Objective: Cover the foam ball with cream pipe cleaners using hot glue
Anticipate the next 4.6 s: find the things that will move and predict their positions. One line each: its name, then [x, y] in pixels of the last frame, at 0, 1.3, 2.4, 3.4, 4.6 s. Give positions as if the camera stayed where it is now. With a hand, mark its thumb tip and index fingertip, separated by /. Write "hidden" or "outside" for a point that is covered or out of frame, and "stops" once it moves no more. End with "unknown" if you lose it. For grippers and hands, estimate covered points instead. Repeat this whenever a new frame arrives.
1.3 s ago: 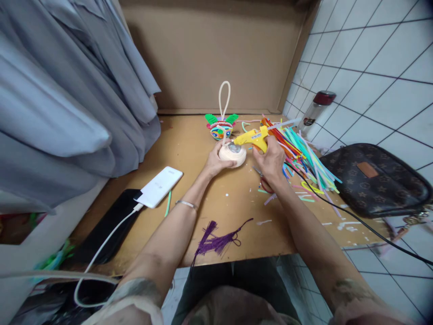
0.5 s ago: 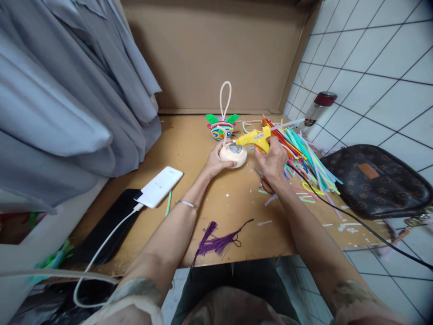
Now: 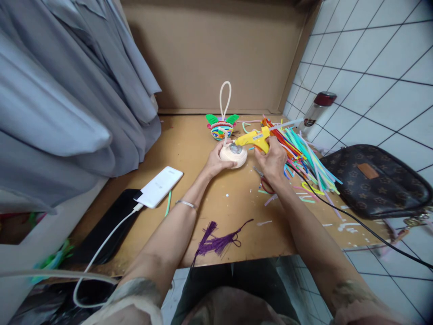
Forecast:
yellow hot glue gun: [254, 137] [256, 138] [265, 137] [270, 159] [270, 159]
cream pipe cleaner: [225, 139] [228, 139] [227, 138] [239, 134] [244, 132]
right hand: [255, 146]/[261, 142] [256, 146]/[262, 143] [261, 147]/[269, 145] [231, 140]/[235, 147] [239, 146]/[242, 148]

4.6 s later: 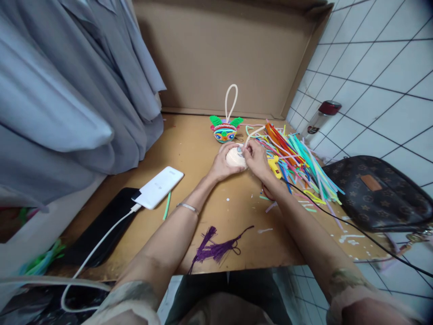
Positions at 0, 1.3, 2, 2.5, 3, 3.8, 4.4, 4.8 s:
left hand: [243, 168]/[238, 147] [234, 150]/[237, 148] stops

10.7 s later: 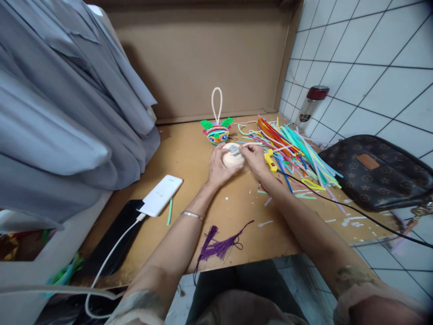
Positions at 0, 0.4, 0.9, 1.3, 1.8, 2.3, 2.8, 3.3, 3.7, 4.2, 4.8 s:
cream-wrapped foam ball: [233, 156] [229, 154] [221, 151] [225, 154] stops
yellow hot glue gun: [270, 160] [270, 160] [260, 155] [269, 135] [236, 131] stops
cream pipe cleaner: [248, 144] [243, 146] [208, 138] [219, 138] [219, 135] [221, 140] stops
left hand: [242, 167]/[229, 151] [238, 161]/[222, 149] [227, 156]/[211, 146] [230, 161]/[216, 147] [230, 161]/[218, 145] stops
right hand: [239, 148]/[240, 154] [234, 153]/[237, 157] [259, 162]/[273, 159] [265, 147]/[273, 144] [243, 141]/[248, 129] [242, 141]/[247, 130] stops

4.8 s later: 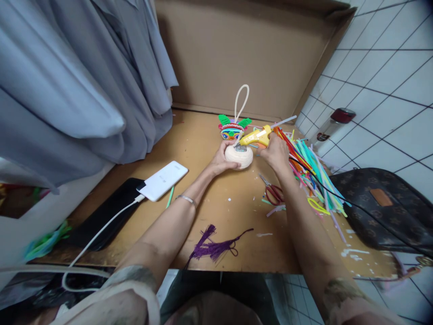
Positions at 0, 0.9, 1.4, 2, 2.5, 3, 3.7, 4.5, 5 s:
yellow hot glue gun: [257, 136] [260, 137] [257, 136] [257, 136] [258, 137] [271, 148] [276, 162] [282, 180] [282, 180]
cream pipe cleaner: [237, 141] [238, 140] [237, 141] [238, 140] [239, 141] [242, 137] [252, 149] [261, 151] [259, 154]
left hand: [240, 166]/[234, 144] [241, 167]/[234, 145] [241, 166]/[235, 144] [241, 167]/[235, 144] [241, 167]/[235, 144] [241, 166]/[236, 145] [243, 169]/[242, 149] stops
right hand: [259, 147]/[265, 139] [262, 149]/[265, 142] [260, 149]/[264, 140] [260, 149]/[264, 140] [260, 149]/[265, 141] [267, 159]/[272, 158] [245, 154]/[250, 141] [250, 150]/[252, 154] [247, 153]/[248, 157]

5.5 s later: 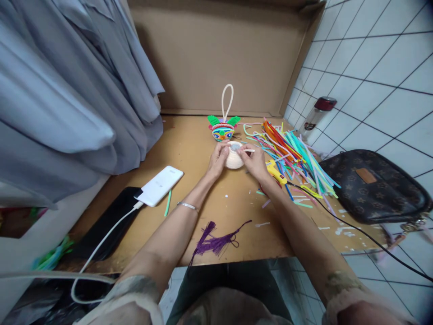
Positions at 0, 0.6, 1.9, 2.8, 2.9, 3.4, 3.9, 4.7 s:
yellow hot glue gun: [275, 172] [275, 172] [275, 172] [275, 172] [275, 172] [275, 172] [275, 172] [261, 169]
cream pipe cleaner: [248, 151] [247, 152] [246, 157] [241, 163] [241, 163] [232, 159] [224, 151] [212, 140]
right hand: [236, 149]/[238, 155] [236, 150]/[238, 156] [234, 154]/[238, 157] [228, 157]/[235, 144] [228, 157]/[235, 144] [231, 159]/[235, 144] [235, 155]/[235, 143] [259, 173]/[268, 171]

